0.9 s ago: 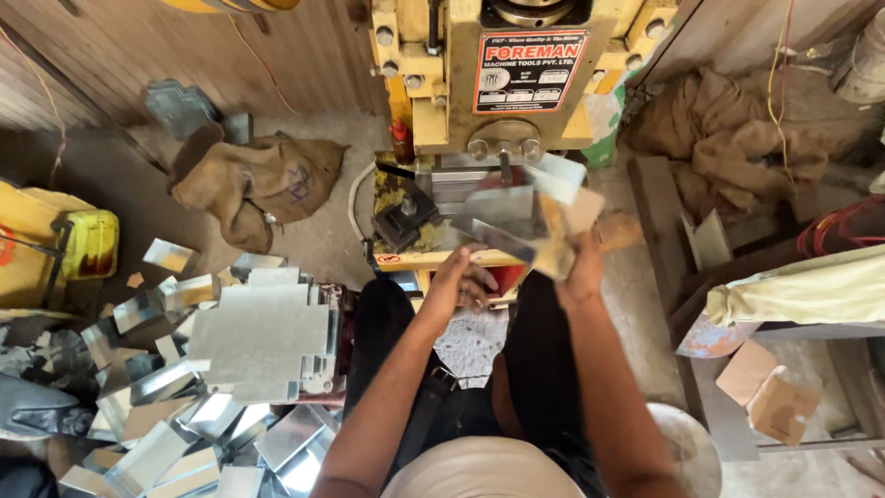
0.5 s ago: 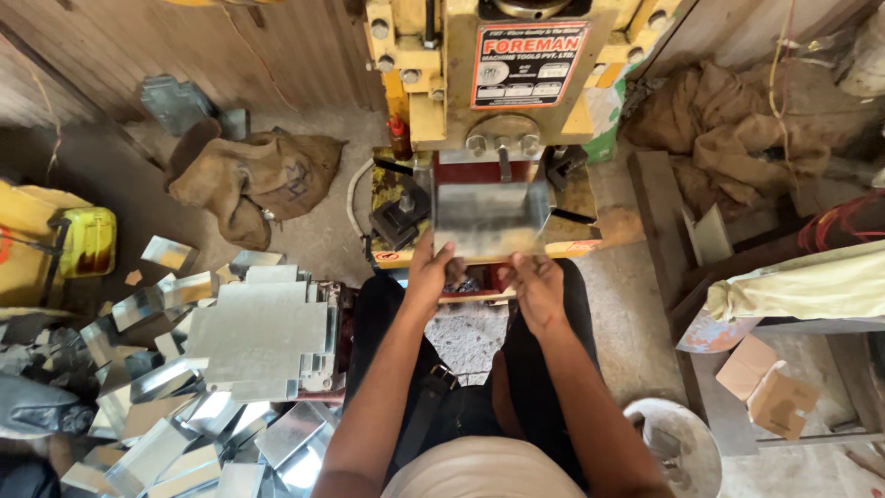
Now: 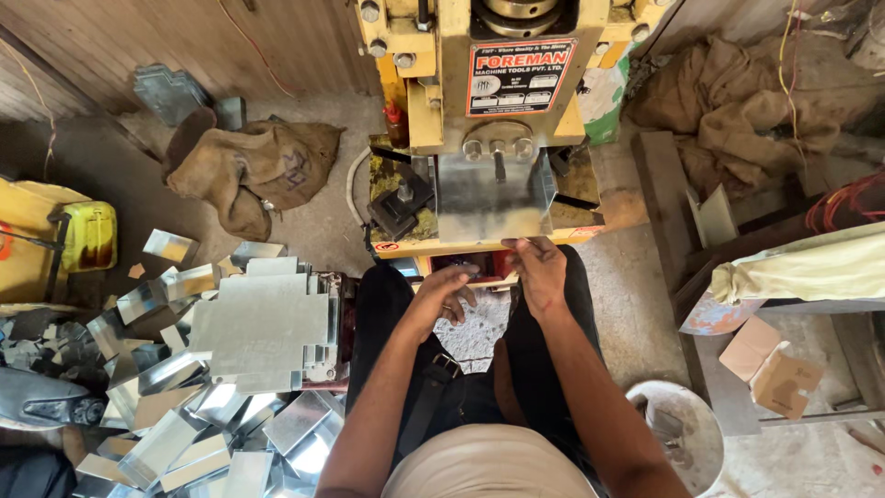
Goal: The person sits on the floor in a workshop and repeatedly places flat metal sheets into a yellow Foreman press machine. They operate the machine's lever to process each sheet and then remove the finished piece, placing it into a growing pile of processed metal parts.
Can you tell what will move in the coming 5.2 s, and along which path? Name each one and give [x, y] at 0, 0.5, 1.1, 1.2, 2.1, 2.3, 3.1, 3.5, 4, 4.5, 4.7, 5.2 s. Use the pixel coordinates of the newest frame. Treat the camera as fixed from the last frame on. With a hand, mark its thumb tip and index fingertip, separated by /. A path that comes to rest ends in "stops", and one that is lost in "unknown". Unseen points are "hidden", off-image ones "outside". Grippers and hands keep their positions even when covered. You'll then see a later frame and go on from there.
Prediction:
notched metal sheet folded into a tray: [492, 202] [490, 187] [490, 193] [486, 189] [496, 192] [490, 246] hidden hidden hidden hidden hidden hidden
notched metal sheet folded into a tray: [259, 331] [259, 331] [259, 331] [259, 331] [259, 331] [259, 331] [238, 347] [197, 367] [457, 270] [484, 237] [482, 233] [478, 209]
left hand: [466, 272]/[474, 266] [491, 213]/[501, 235] [450, 238]/[432, 210] [447, 223]/[428, 195] [459, 232]/[428, 202] [454, 303]/[436, 272] [266, 340]/[223, 339] [166, 381]/[152, 380] [403, 264]/[401, 253] [433, 256]/[437, 255] [424, 252]/[433, 255] [392, 240]/[433, 243]
right hand: [521, 241]/[516, 238] [572, 232]/[532, 234] [522, 227]/[552, 185] [514, 219]/[546, 172] [555, 207]/[545, 192] [547, 238]/[544, 230] [439, 326]/[428, 323] [487, 311]/[478, 308] [513, 305]/[508, 274] [535, 258]/[542, 230] [555, 241]/[542, 226] [573, 206]/[534, 208]

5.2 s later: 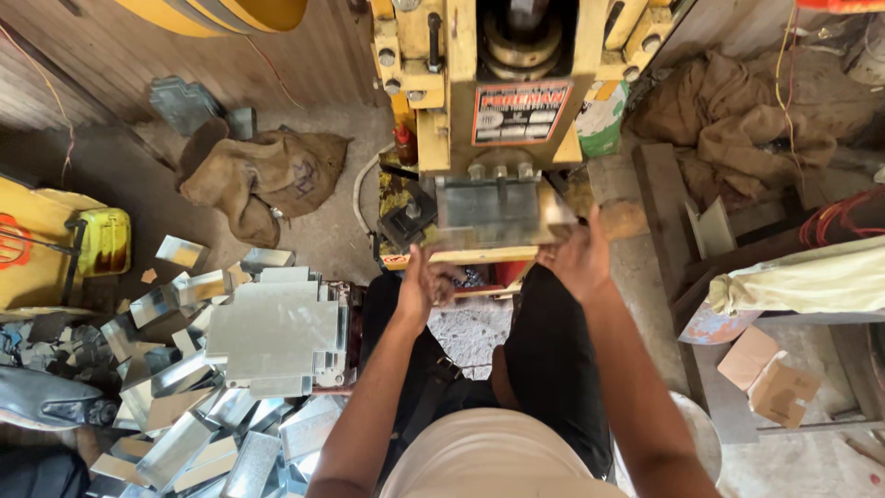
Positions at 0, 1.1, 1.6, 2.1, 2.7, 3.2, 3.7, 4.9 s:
notched metal sheet folded into a tray: [495, 214] [497, 239] [492, 229] [503, 218] [497, 226] [504, 218] [502, 200] [502, 205]
left hand: [409, 245]/[448, 247] [450, 270]/[452, 261] [419, 240]/[451, 250] [434, 236]/[476, 251] [466, 262]/[466, 250] [479, 269]/[481, 263] [497, 209]/[499, 230] [458, 236]/[439, 222]
right hand: [588, 211]/[549, 213] [560, 250]/[558, 239] [578, 225]/[554, 222] [563, 215]/[553, 206] [512, 275]/[505, 267] [521, 256]/[515, 257] [561, 241]/[523, 246] [532, 232]/[558, 204]

